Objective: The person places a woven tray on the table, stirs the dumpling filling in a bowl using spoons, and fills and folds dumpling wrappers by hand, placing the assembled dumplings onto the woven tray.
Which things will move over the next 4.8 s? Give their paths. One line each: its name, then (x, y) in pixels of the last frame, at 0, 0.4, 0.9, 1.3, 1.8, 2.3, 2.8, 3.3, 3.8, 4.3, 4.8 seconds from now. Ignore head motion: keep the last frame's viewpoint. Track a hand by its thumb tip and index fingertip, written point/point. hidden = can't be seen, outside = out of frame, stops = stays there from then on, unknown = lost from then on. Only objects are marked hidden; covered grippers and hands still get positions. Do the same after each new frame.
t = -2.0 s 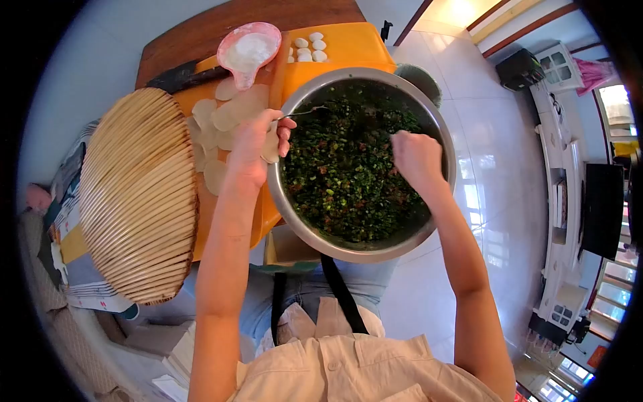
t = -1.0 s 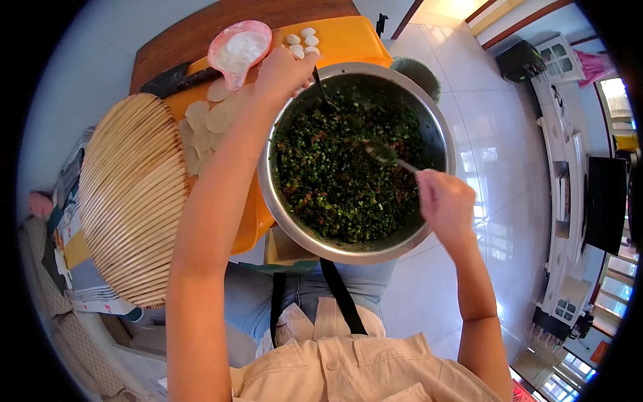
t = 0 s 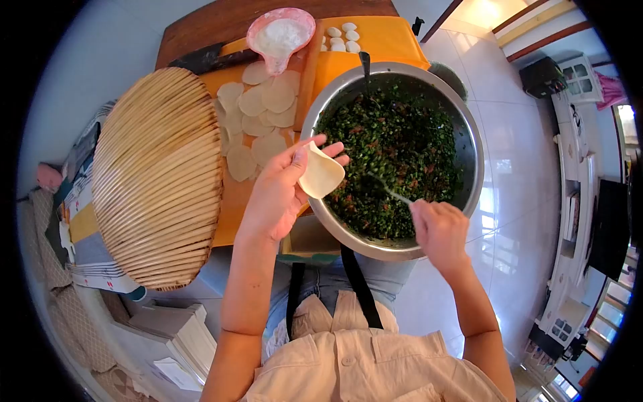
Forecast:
round dumpling wrapper: (320, 173) (324, 202) (304, 212) (320, 205) (319, 205) (319, 206) (323, 205) (325, 205) (322, 203) stops
long shiny metal spoon: (398, 197) (421, 209) (376, 226) (424, 178) (394, 203) (430, 170) (408, 173) (396, 186) (383, 198) (443, 202) (405, 219)
left hand: (307, 148)/(324, 138) (328, 187)/(333, 185) (293, 188)/(315, 194) (309, 182)/(328, 186) (301, 177)/(325, 182) (309, 182)/(327, 182) (310, 180)/(331, 184) (314, 182)/(333, 183) (310, 182)/(330, 181) (309, 183)/(330, 184) (299, 184)/(323, 177)
right hand: (415, 207)/(421, 211) (439, 230)/(441, 229) (403, 243)/(401, 237) (434, 189)/(437, 194) (412, 216)/(415, 220) (446, 185)/(448, 194) (421, 184)/(422, 186) (400, 203)/(403, 206) (395, 209)/(398, 212) (458, 218)/(458, 224) (424, 241)/(427, 238)

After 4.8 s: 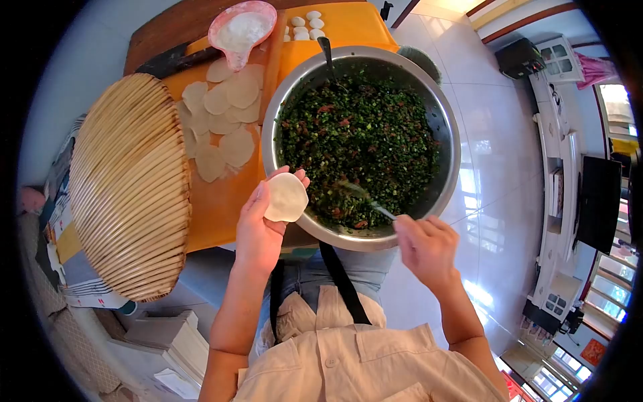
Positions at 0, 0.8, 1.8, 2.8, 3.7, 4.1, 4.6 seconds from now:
round dumpling wrapper: (285, 198) (282, 196) (279, 198) (275, 182) (264, 185) (278, 180) (277, 182)
long shiny metal spoon: (378, 207) (366, 203) (372, 208) (369, 180) (452, 207) (542, 248) (383, 171)
left hand: (262, 179)/(288, 170) (259, 182)/(282, 170) (256, 182)/(279, 168) (252, 170)/(274, 157) (239, 173)/(260, 160) (251, 167)/(274, 158) (254, 169)/(273, 159)
right hand: (400, 229)/(403, 225) (391, 214)/(392, 209) (389, 214)/(393, 223) (385, 196)/(384, 197) (494, 213)/(483, 202) (555, 235)/(544, 233) (416, 199)/(408, 175)

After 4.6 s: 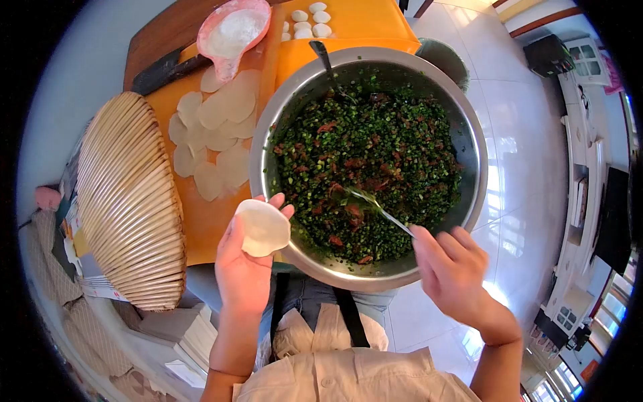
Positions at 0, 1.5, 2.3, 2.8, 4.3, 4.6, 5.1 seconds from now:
round dumpling wrapper: (263, 227) (320, 231) (261, 233) (262, 233) (267, 240) (255, 236) (252, 237)
long shiny metal spoon: (389, 216) (361, 255) (377, 235) (388, 227) (362, 223) (367, 227) (377, 222)
left hand: (236, 216)/(260, 198) (290, 214)/(324, 194) (239, 218)/(264, 198) (241, 220)/(264, 203) (242, 224)/(270, 211) (230, 222)/(256, 206) (227, 223)/(254, 207)
right hand: (424, 251)/(417, 227) (392, 285)/(390, 277) (400, 249)/(399, 243) (416, 240)/(409, 236) (384, 231)/(381, 227) (392, 236)/(389, 233) (400, 236)/(396, 232)

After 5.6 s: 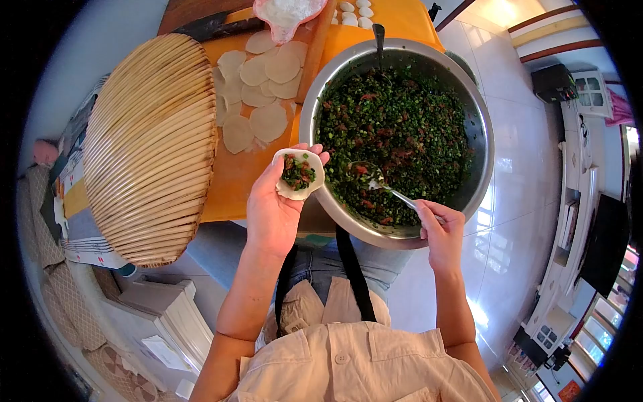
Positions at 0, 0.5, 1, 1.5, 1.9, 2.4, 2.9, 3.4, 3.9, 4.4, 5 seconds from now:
round dumpling wrapper: (298, 174) (319, 174) (350, 176) (348, 177) (354, 182) (368, 214) (374, 236) (379, 246) (379, 241) (383, 220) (376, 219)
long shiny metal spoon: (397, 194) (412, 191) (405, 202) (432, 191) (414, 210) (415, 200) stops
left hand: (278, 156)/(304, 146) (298, 156)/(326, 148) (327, 155)/(356, 148) (337, 156)/(359, 147) (365, 179)/(373, 161) (365, 191)/(388, 196) (386, 239)/(402, 220) (384, 248)/(400, 237) (384, 243)/(400, 223) (382, 227)/(393, 201) (375, 229)/(388, 199)
right hand: (418, 205)/(413, 203) (441, 209)/(433, 204) (428, 228)/(427, 216) (452, 218)/(451, 208) (420, 248)/(426, 229) (384, 239)/(389, 237) (382, 253)/(393, 240) (378, 267)/(387, 233) (388, 239)/(401, 233) (408, 228)/(419, 210) (393, 226)/(404, 215)

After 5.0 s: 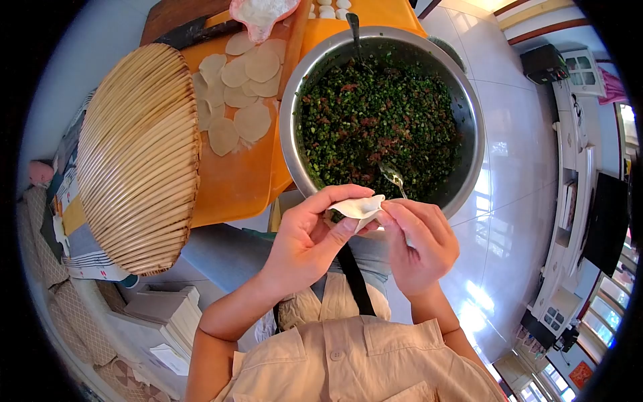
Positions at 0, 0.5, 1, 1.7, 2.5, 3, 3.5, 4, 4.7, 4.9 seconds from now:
round dumpling wrapper: (358, 210) (356, 214) (357, 220) (350, 217) (361, 217) (365, 219) (370, 218) (370, 228) (375, 227) (375, 234)
left hand: (357, 220)/(369, 189) (355, 222)/(368, 198) (358, 213)/(373, 193) (361, 219)/(371, 204) (366, 215)/(388, 213) (370, 215)/(388, 206) (370, 217)/(391, 205) (369, 236)/(391, 226) (369, 223)/(391, 220) (374, 223)/(393, 231)
right hand: (378, 217)/(388, 204) (373, 215)/(379, 205) (368, 231)/(371, 195) (368, 227)/(369, 218) (376, 230)/(379, 223) (367, 232)/(379, 211) (373, 234)/(386, 216) (367, 245)/(382, 217) (377, 237)/(386, 222) (377, 239)/(387, 223)

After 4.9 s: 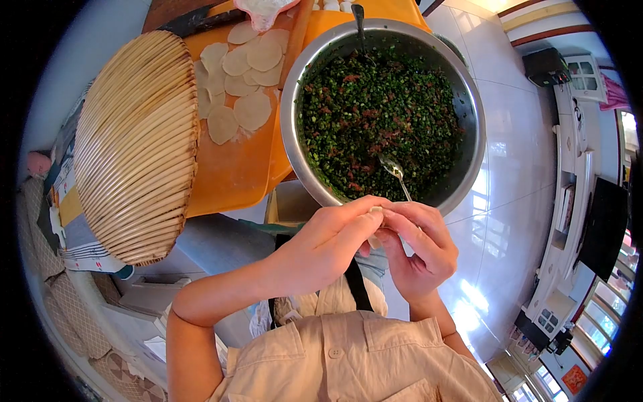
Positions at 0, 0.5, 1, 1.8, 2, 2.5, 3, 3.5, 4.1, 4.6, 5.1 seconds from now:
round dumpling wrapper: (377, 223) (376, 229) (369, 230) (357, 210) (349, 202) (346, 186) (320, 92) outside (174, 120) stops
left hand: (376, 211)/(394, 221) (360, 193)/(402, 215) (331, 180)/(392, 220) (301, 182)/(377, 181) (309, 179)/(370, 177) (288, 162)/(358, 156) (219, 154)/(270, 128) (218, 166)/(238, 149) (242, 165)/(257, 158) (250, 171)/(261, 163) (220, 130)/(204, 129)
right hand: (378, 229)/(388, 212) (380, 232)/(389, 222) (368, 216)/(367, 199) (348, 220)/(354, 167) (348, 207)/(349, 159) (350, 202)/(367, 145) (300, 87)/(291, 67) (272, 1)/outside (166, 125)/(164, 110) (165, 119)/(156, 95) (265, 191)/(261, 177)

